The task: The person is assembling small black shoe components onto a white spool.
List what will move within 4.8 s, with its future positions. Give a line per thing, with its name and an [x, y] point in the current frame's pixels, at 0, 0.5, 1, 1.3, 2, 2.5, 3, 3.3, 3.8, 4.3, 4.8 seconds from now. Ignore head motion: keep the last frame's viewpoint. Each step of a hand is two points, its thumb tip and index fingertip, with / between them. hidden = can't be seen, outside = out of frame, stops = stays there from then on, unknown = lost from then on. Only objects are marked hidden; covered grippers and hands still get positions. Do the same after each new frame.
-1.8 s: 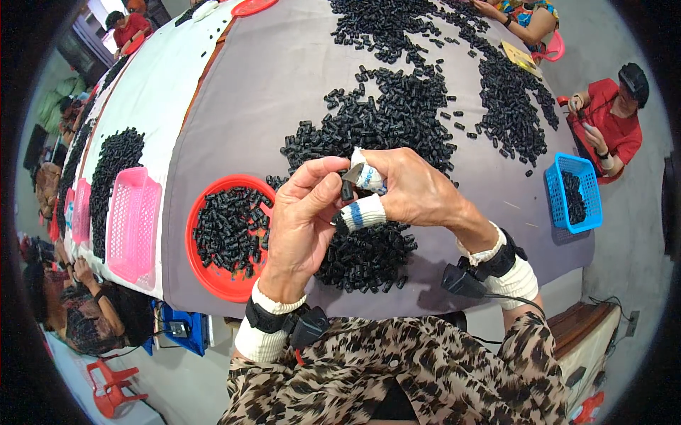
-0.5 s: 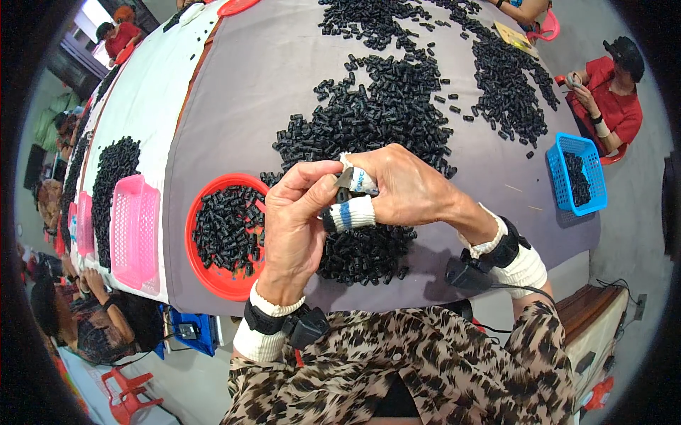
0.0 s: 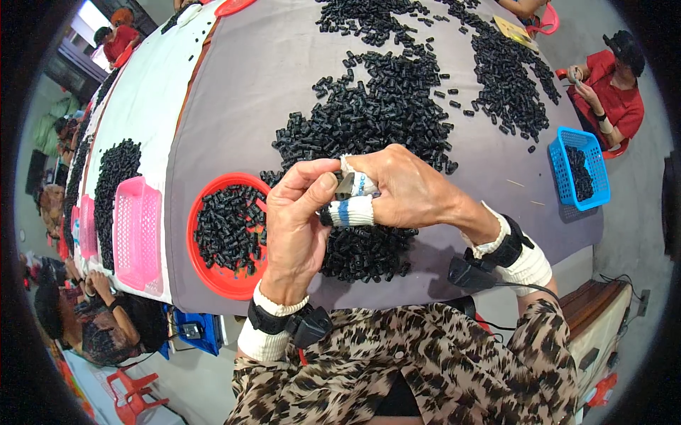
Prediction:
small cloth-wrapped trimming knife: [352, 184] [351, 176] [351, 184] [358, 167] [356, 171] [351, 175] [356, 168] [359, 164] [360, 164] [340, 160] [390, 153]
small black cylindrical component: [340, 192] [340, 193] [337, 189] [335, 184] [342, 187] [340, 188] [335, 183] [338, 181] [288, 188] [250, 194] hidden
left hand: [328, 178]/[332, 163] [324, 180]/[331, 165] [322, 175]/[330, 161] [314, 173]/[325, 156] [320, 177]/[331, 158] [319, 176]/[329, 157] [316, 177]/[326, 156] [325, 174]/[329, 152] unknown
right hand: [340, 214]/[358, 193] [338, 217]/[359, 190] [346, 210]/[355, 187] [341, 207]/[357, 181] [344, 210]/[361, 185] [343, 208]/[357, 186] [342, 204]/[363, 179] [345, 197]/[364, 173] [346, 200]/[365, 172] [341, 187]/[356, 170] [384, 175]/[394, 169]

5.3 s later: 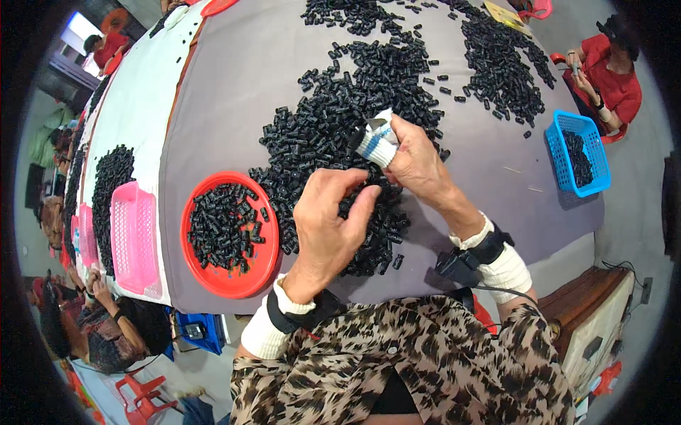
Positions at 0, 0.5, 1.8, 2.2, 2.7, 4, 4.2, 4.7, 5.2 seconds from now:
small cloth-wrapped trimming knife: [377, 124] hidden [369, 184] [336, 155] [338, 131] [345, 145] [344, 150] [349, 145] [328, 149]
small black cylindrical component: hidden hidden [343, 183] [279, 173] [277, 154] [305, 157] [306, 159] [300, 158] [304, 168]
left hand: [370, 190]/[362, 175] [345, 176]/[344, 171] [335, 189]/[333, 181] [268, 176]/[270, 158] [258, 159]/[256, 144] [283, 151]/[295, 136] [294, 154]/[300, 138] [275, 154]/[296, 131] [281, 162]/[298, 138]
right hand: [366, 146]/[371, 141] [340, 146]/[340, 150] [370, 186]/[372, 184] [315, 173]/[311, 159] [304, 160]/[296, 132] [320, 179]/[306, 135] [318, 181]/[305, 136] [311, 180]/[319, 138] [308, 213]/[324, 164]

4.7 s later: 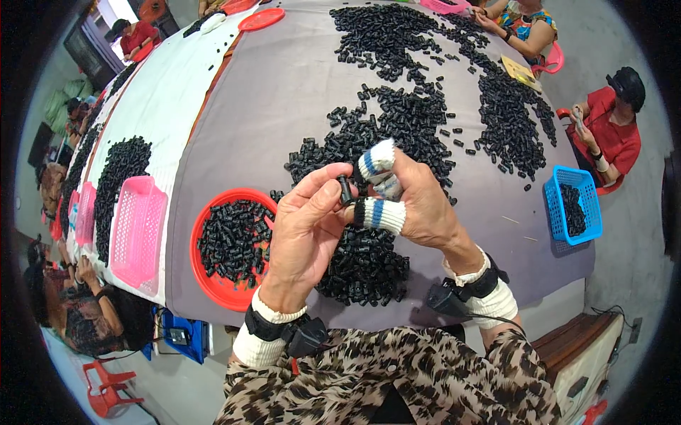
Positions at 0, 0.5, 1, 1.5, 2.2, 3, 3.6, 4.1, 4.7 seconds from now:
small cloth-wrapped trimming knife: [387, 186] [368, 186] [366, 190] [364, 199] [370, 196] [368, 202] [371, 196] [366, 205] [373, 195]
small black cylindrical component: [345, 190] [348, 200] [353, 205] [354, 211] [358, 212] [360, 215] [360, 211] [359, 216] [357, 207]
left hand: [325, 183]/[343, 166] [330, 191]/[344, 172] [339, 191]/[350, 175] [342, 197]/[353, 183] [344, 200]/[357, 183] [348, 199]/[360, 185] [346, 199]/[359, 184] [346, 202]/[358, 189] [349, 199]/[356, 180]
right hand: [351, 211]/[362, 175] [345, 238]/[361, 199] [347, 238]/[360, 195] [344, 238]/[368, 203] [353, 239]/[374, 206] [352, 239]/[374, 207] [359, 238]/[367, 200] [355, 238]/[369, 206] [354, 227]/[370, 198]

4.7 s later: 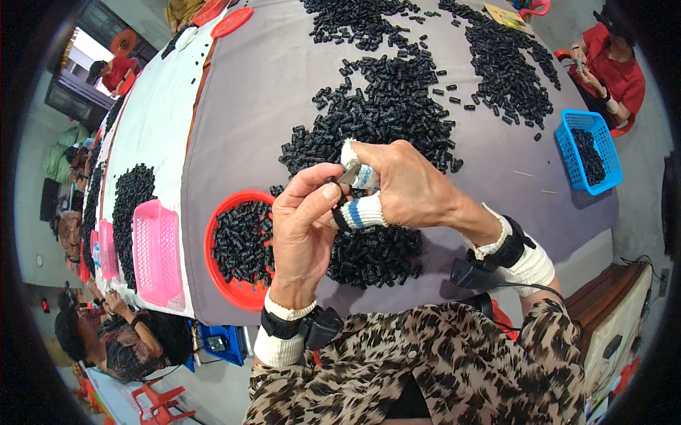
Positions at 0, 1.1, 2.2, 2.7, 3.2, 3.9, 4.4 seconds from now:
small cloth-wrapped trimming knife: [356, 175] [349, 185] [355, 178] [360, 167] [387, 162] [366, 171] [353, 159]
small black cylindrical component: [338, 192] [340, 204] [332, 198] [277, 202] hidden hidden hidden
left hand: [327, 186]/[333, 164] [318, 193]/[332, 174] [316, 203]/[321, 170] [278, 211]/[276, 191] [332, 209]/[322, 203] [297, 194]/[306, 173] [301, 188]/[311, 171]
right hand: [341, 213]/[355, 178] [340, 228]/[361, 190] [338, 220]/[354, 188] [344, 205]/[362, 178] [377, 182]/[395, 175] [349, 195]/[346, 173] [334, 182]/[331, 167]

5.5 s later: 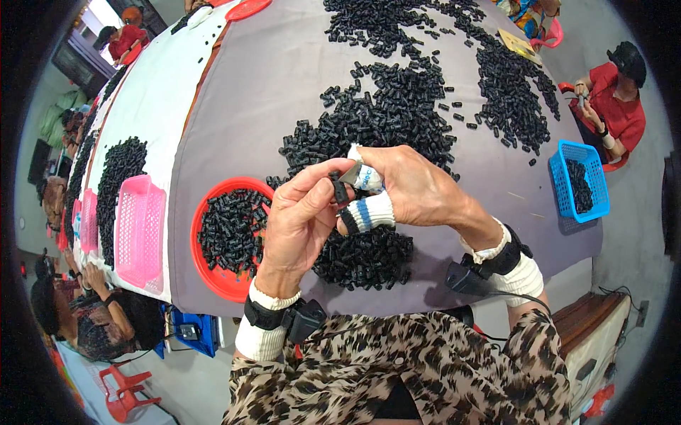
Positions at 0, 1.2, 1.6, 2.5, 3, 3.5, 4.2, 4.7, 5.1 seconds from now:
small black cylindrical component: [339, 188] [339, 196] [344, 197] [345, 197] [348, 200] [351, 184] [347, 195] [349, 198] [343, 192]
left hand: [319, 181]/[343, 161] [321, 187]/[343, 166] [327, 187]/[344, 168] [330, 188]/[346, 171] [334, 186]/[348, 169] [334, 182]/[345, 165] [330, 181]/[347, 167] [334, 180]/[350, 168] [320, 179]/[342, 163]

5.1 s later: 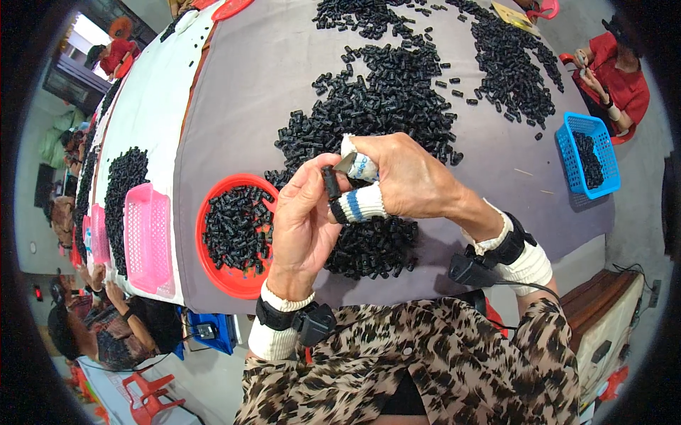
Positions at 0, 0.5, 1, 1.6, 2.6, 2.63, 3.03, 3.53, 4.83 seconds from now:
small cloth-wrapped trimming knife: [352, 165] [353, 164] [348, 169] [346, 173] [352, 169] [352, 169] [380, 141] [397, 151] [331, 160]
small black cylindrical component: [331, 183] [334, 181] [335, 186] [336, 187] [307, 190] [306, 191] hidden hidden hidden
left hand: [305, 171]/[328, 152] [315, 170]/[334, 152] [312, 172]/[335, 155] [315, 172]/[338, 156] [292, 191]/[304, 160] [290, 193]/[302, 162] [220, 218]/[215, 203] [353, 196]/[345, 185] [272, 178]/[290, 155]
right hand: [339, 209]/[347, 172] [336, 203]/[358, 173] [340, 207]/[356, 177] [338, 209]/[365, 178] [339, 212]/[357, 176] [339, 212]/[357, 177] [370, 163]/[378, 157] [395, 165]/[400, 160] [314, 212]/[327, 173]

